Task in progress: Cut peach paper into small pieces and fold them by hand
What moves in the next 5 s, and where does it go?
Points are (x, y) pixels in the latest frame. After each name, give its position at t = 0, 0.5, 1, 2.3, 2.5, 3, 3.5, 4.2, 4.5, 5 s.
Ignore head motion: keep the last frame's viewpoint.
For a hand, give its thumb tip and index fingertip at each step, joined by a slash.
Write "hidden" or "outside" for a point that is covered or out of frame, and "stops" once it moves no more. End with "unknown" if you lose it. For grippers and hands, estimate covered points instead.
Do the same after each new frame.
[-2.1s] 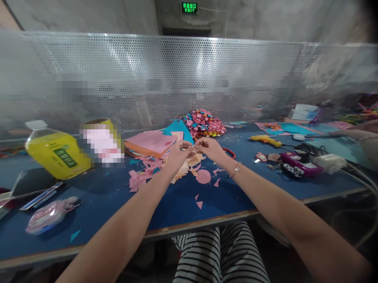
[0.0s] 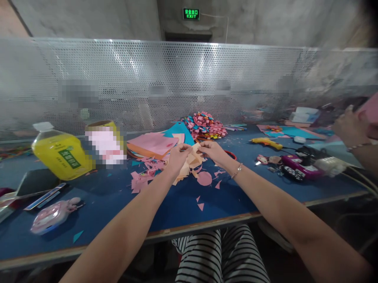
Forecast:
left hand: (192, 148)/(192, 149) (200, 151)/(198, 147) (195, 149)/(196, 147) (191, 146)/(189, 147) (192, 145)/(190, 142) (195, 149)/(192, 141) (195, 150)/(193, 142) (197, 150)/(195, 145) (194, 145)/(191, 140) (199, 149)/(197, 147)

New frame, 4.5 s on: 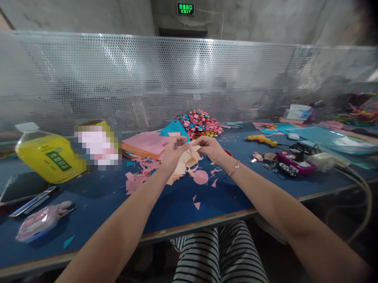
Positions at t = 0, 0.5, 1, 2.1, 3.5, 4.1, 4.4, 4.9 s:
left hand: (189, 144)/(186, 139) (194, 148)/(193, 147) (195, 147)/(193, 148) (195, 145)/(194, 145) (194, 145)/(195, 148) (194, 145)/(194, 145) (193, 144)/(193, 144) (192, 145)/(190, 142)

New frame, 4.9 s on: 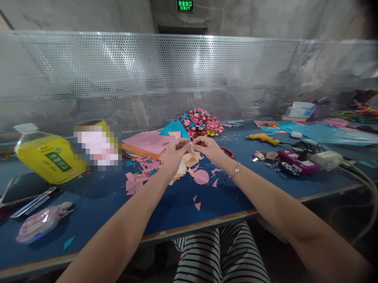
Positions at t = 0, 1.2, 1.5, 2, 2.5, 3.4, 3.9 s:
left hand: (192, 144)/(190, 142) (189, 147)/(191, 150) (190, 146)/(191, 150) (192, 146)/(191, 147) stops

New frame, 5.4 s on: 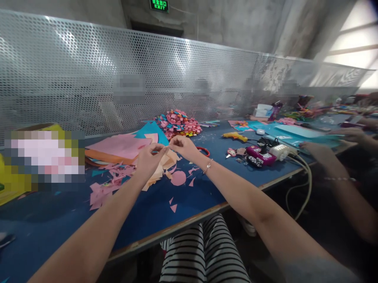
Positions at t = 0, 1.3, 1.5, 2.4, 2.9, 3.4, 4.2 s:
right hand: (170, 147)/(171, 147) (178, 146)/(178, 147) (171, 153)/(170, 154) (175, 146)/(167, 145) (170, 147)/(167, 145) stops

